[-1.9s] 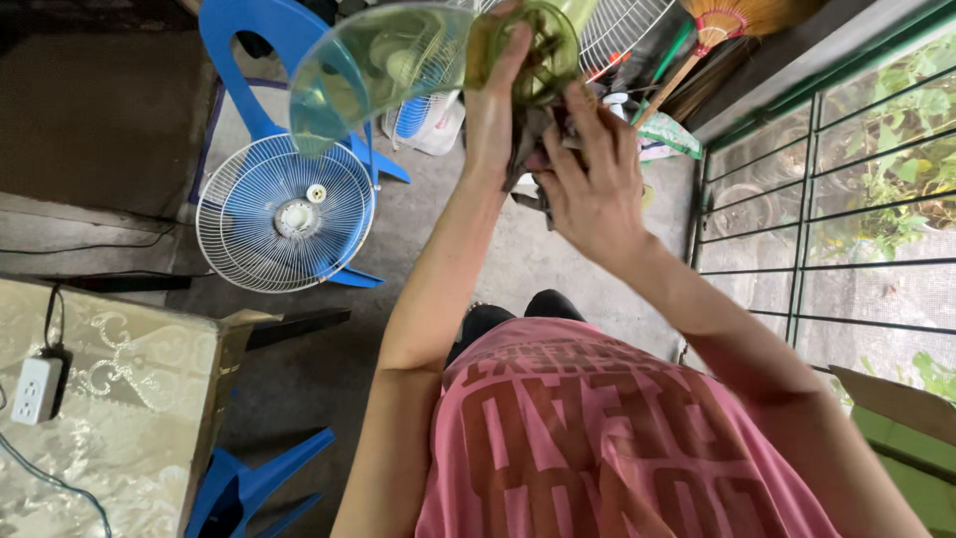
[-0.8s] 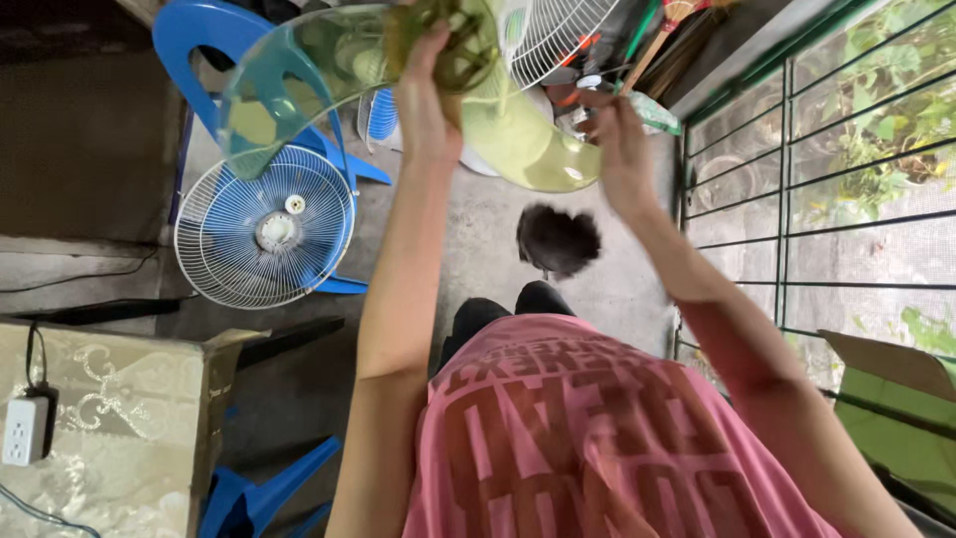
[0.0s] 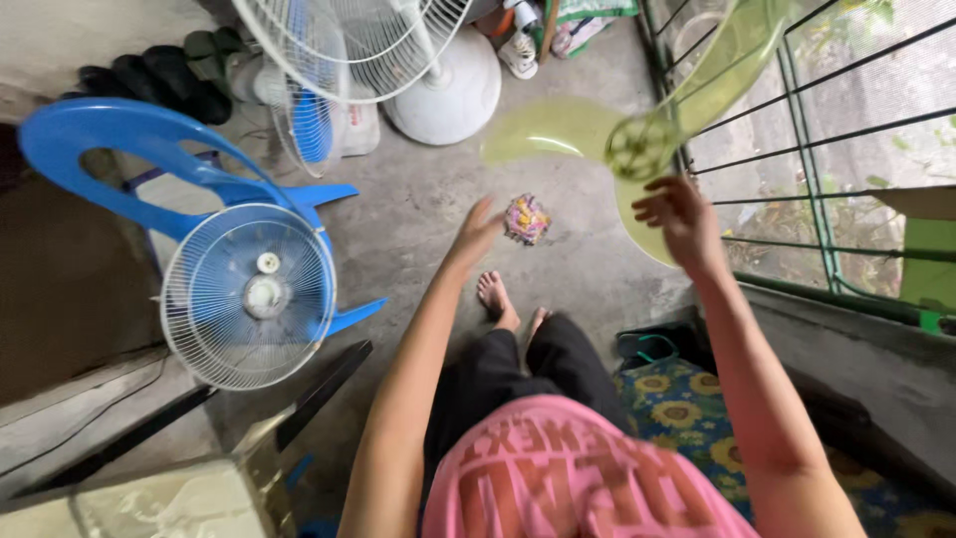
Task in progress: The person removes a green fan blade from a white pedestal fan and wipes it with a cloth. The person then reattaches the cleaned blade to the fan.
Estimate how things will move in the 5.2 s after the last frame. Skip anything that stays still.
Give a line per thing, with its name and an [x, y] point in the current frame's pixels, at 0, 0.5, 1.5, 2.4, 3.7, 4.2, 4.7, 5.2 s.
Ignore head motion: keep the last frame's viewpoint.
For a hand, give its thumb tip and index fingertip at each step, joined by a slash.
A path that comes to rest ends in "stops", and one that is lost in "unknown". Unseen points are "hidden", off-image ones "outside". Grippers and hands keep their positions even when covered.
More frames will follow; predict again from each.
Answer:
translucent green fan blade: [642, 146] [514, 265] [524, 228] [538, 202] [540, 120] [558, 60] [606, 83] [641, 62]
dirty multicolored cloth: [524, 220] [524, 220] [647, 38] outside outside outside outside outside
left hand: [513, 206]/[497, 184] [496, 241]/[519, 246] [515, 223]/[491, 191] [543, 217]/[529, 160] [549, 149]/[552, 75] [564, 86]/outside [623, 113]/[610, 32] [657, 87]/[652, 0]
right hand: [658, 199]/[648, 187] [570, 270]/[548, 250] [619, 112]/[615, 64] [602, 160]/[574, 119] [655, 40]/[622, 19] [727, 63]/[697, 34] outside outside

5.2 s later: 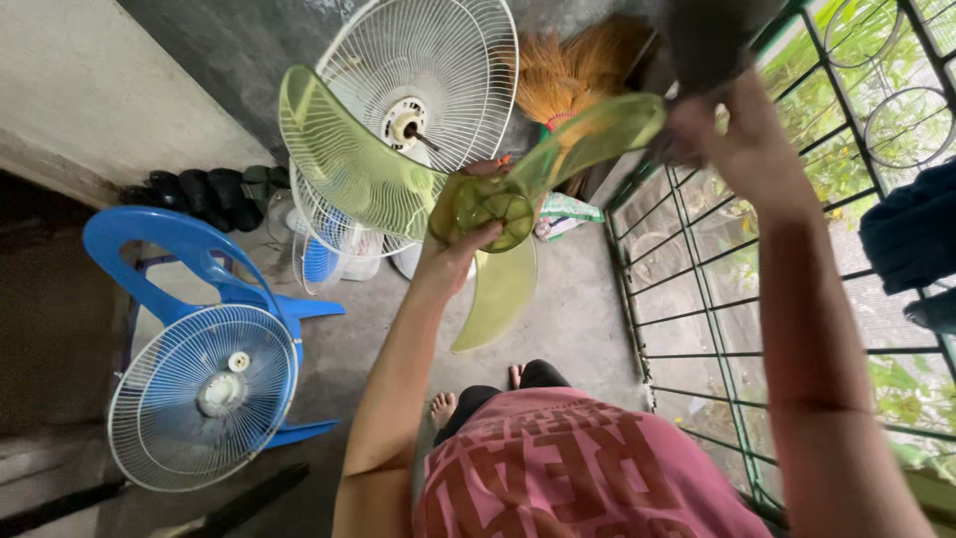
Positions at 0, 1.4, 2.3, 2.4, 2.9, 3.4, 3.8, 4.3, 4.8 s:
translucent green fan blade: [488, 212] [398, 208] [428, 243] [421, 234] [360, 239] [325, 208] [393, 203] [404, 215] [399, 222]
dirty multicolored cloth: [714, 52] [470, 156] [591, 68] [564, 87] [525, 128] [547, 105] [463, 124] [506, 131] [436, 154]
left hand: [503, 231]/[489, 167] [423, 217]/[392, 169] [448, 252]/[416, 211] [442, 246]/[411, 206] [373, 252]/[348, 205] [342, 216]/[302, 171] [416, 214]/[375, 169] [422, 220]/[392, 184] [421, 231]/[394, 183]
right hand: [668, 120]/[683, 97] [490, 151]/[486, 131] [606, 45]/[609, 31] [566, 86]/[584, 54] [528, 110]/[525, 82] [556, 68]/[568, 50] [457, 136]/[461, 131] [508, 149]/[508, 124] [459, 196]/[449, 148]

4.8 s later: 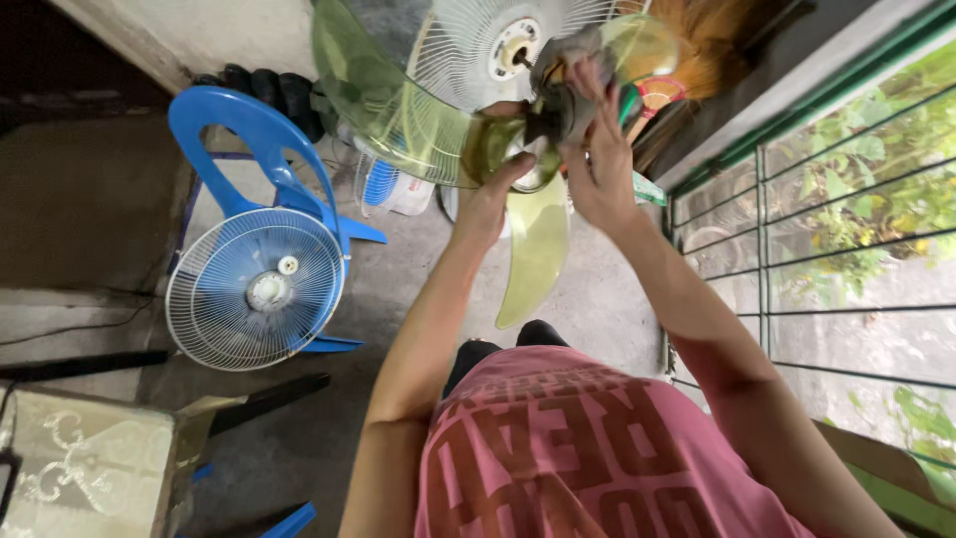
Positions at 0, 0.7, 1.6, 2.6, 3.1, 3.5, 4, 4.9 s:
translucent green fan blade: [515, 151] [556, 169] [522, 154] [485, 135] [489, 138] [473, 139] [466, 135] [494, 139]
dirty multicolored cloth: [571, 87] [655, 86] [667, 82] [497, 139] [503, 110] [539, 202] [520, 129] [555, 79]
left hand: [536, 165]/[520, 109] [573, 182]/[557, 132] [538, 166]/[522, 117] [436, 107]/[484, 83] [470, 124]/[490, 88] [398, 117]/[459, 81] [481, 125]/[473, 99] [512, 142]/[487, 98]
right hand: [576, 137]/[592, 81] [681, 61]/[659, 46] [688, 58]/[743, 41] [513, 197]/[504, 161] [510, 158]/[516, 137] [539, 212]/[537, 195] [522, 150]/[533, 130] [555, 111]/[559, 68]

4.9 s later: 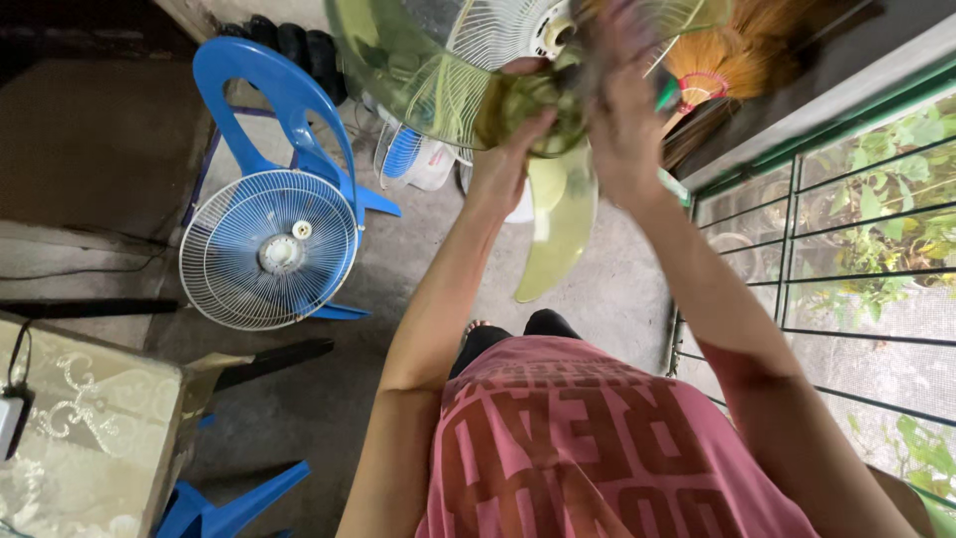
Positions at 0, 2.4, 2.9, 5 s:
translucent green fan blade: [538, 112] [559, 145] [550, 137] [576, 137]
dirty multicolored cloth: [609, 52] [671, 60] [690, 63] hidden
left hand: [556, 117]/[536, 67] [571, 151]/[562, 101] [566, 140]/[552, 88] [609, 152]/[608, 126]
right hand: [605, 88]/[616, 41] [687, 77]/[683, 27] [722, 53]/[723, 29] unknown

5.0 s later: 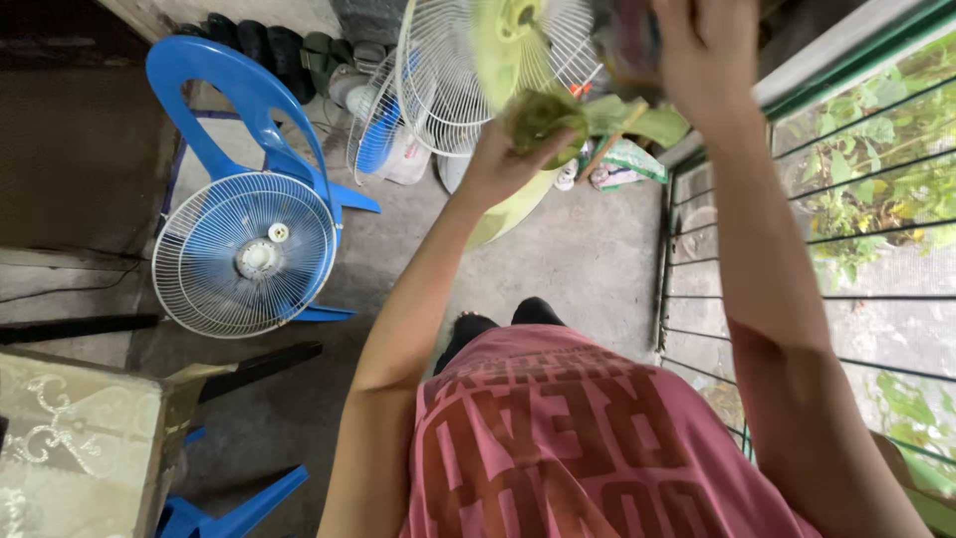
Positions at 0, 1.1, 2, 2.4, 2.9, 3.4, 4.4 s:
translucent green fan blade: [544, 127] [490, 108] [547, 122] [557, 137] [546, 136] [508, 119] [498, 121]
dirty multicolored cloth: hidden [658, 69] [651, 43] [654, 42] [642, 42] [683, 58] [516, 115]
left hand: [578, 140]/[575, 114] [501, 110]/[491, 80] [562, 134]/[551, 114] [572, 147]/[553, 116] [560, 144]/[540, 109] [519, 120]/[504, 93] [449, 98]/[501, 80]

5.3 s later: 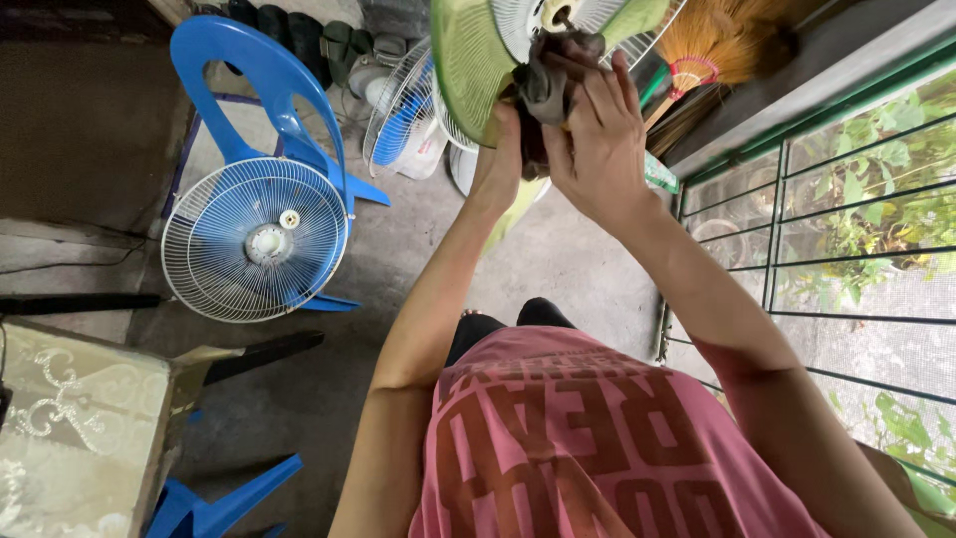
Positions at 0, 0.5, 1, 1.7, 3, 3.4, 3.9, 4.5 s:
translucent green fan blade: [526, 117] [525, 90] [521, 92] [534, 119] [566, 102] [565, 154] [529, 145] [493, 108]
dirty multicolored cloth: [551, 87] [567, 75] [560, 89] [601, 38] [632, 41] [586, 81] [584, 129] [709, 87]
left hand: [491, 103]/[531, 76] [477, 69]/[502, 51] [495, 76]/[504, 60] [534, 116]/[519, 80] [562, 135]/[565, 127] [583, 173]/[568, 128] [543, 160]/[534, 125] [497, 125]/[477, 89]
right hand: [549, 137]/[554, 104] [565, 131]/[568, 116] [589, 104]/[591, 67] [616, 63]/outside [658, 7]/outside [580, 62]/[598, 88] [596, 152]/[618, 129] [730, 76]/[715, 64]

